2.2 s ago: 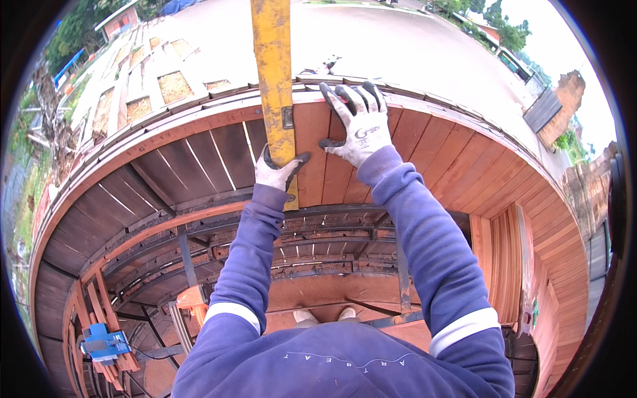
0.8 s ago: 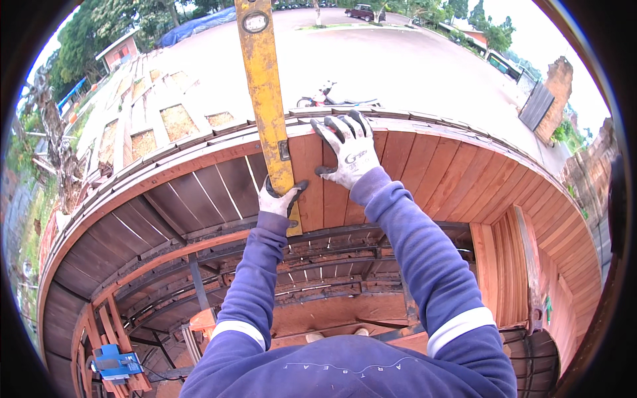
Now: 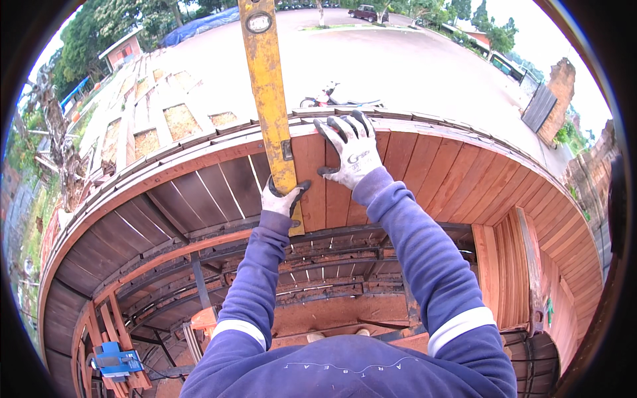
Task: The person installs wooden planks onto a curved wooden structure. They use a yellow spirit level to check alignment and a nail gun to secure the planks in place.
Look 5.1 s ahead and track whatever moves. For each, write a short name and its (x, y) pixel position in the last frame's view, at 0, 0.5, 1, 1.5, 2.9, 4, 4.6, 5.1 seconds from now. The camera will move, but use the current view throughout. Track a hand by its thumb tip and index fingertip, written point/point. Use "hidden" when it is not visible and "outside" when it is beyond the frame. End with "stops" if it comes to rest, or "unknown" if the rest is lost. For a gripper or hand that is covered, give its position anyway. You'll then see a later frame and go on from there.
yellow spirit level: (278, 149) (279, 150) (280, 149) (280, 150) (286, 147) (231, 193) (205, 387) (178, 359)
left hand: (302, 186)/(291, 174) (302, 186)/(291, 174) (301, 187)/(291, 173) (301, 186)/(290, 173) (306, 185)/(292, 171) (271, 240)/(243, 223) outside (201, 381)/(178, 377)

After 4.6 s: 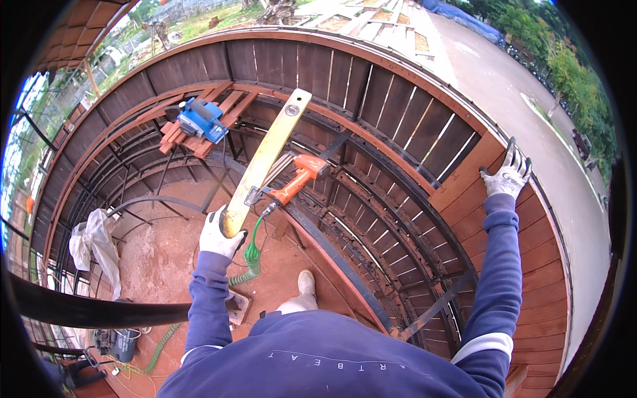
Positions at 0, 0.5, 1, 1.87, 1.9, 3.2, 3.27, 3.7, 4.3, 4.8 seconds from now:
yellow spirit level: (248, 192) (247, 167) (249, 157) stops
orange pneumatic nail gun: (301, 176) (301, 176) (301, 176) (281, 154) (279, 148) (465, 167) (465, 168) (465, 168) (455, 154) (432, 187)
left hand: (243, 233)/(225, 207) (240, 194)/(229, 175) (247, 179)/(233, 155) (271, 179)/(268, 157) (267, 174)/(265, 155) (460, 180)/(465, 168) (461, 179)/(466, 170) (458, 180)/(463, 166) (452, 167)/(453, 162) (428, 193)/(434, 181)
right hand: (483, 170)/(513, 138) (490, 175)/(518, 142) (496, 180)/(521, 146) (479, 171)/(512, 140) (479, 171)/(512, 141) (477, 166)/(505, 145) stops

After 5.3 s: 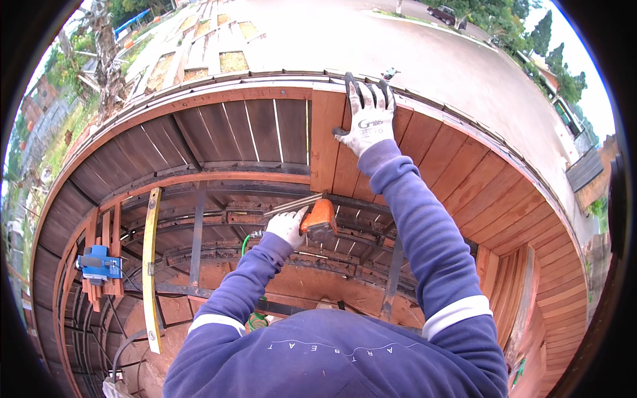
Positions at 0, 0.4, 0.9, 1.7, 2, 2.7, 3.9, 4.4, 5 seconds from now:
orange pneumatic nail gun: (315, 218) (317, 216) (309, 215) (304, 213) (306, 214) (248, 230) (149, 220) (193, 224) (211, 237)
left hand: (303, 229)/(304, 206) (306, 228)/(305, 205) (298, 227)/(296, 205) (294, 227)/(290, 206) (295, 227)/(292, 208) (250, 241)/(240, 218) (167, 219)/(163, 215) (197, 234)/(185, 217) (214, 251)/(204, 225)
right hand: (337, 130)/(351, 77) (337, 130)/(351, 77) (338, 130)/(352, 76) (338, 129)/(351, 77) (338, 131)/(352, 78) (343, 118)/(361, 73) (304, 310)/(322, 285) stops

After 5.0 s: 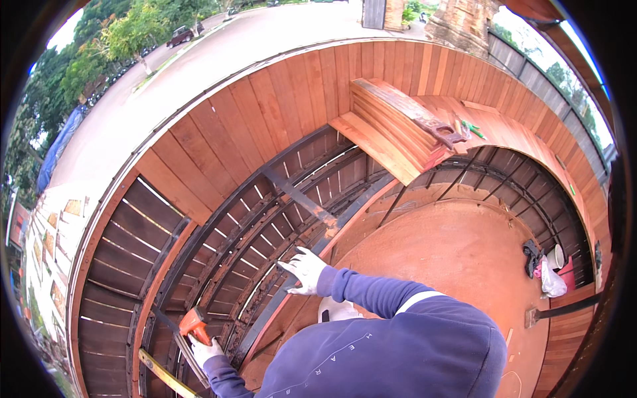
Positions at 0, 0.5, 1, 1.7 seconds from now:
left hand: (214, 341)/(187, 334) (213, 345)/(187, 339) (218, 347)/(194, 347) (259, 356)/(239, 370)
right hand: (290, 291)/(281, 260) (288, 291)/(278, 263) (298, 296)/(275, 276) (309, 281)/(283, 268)

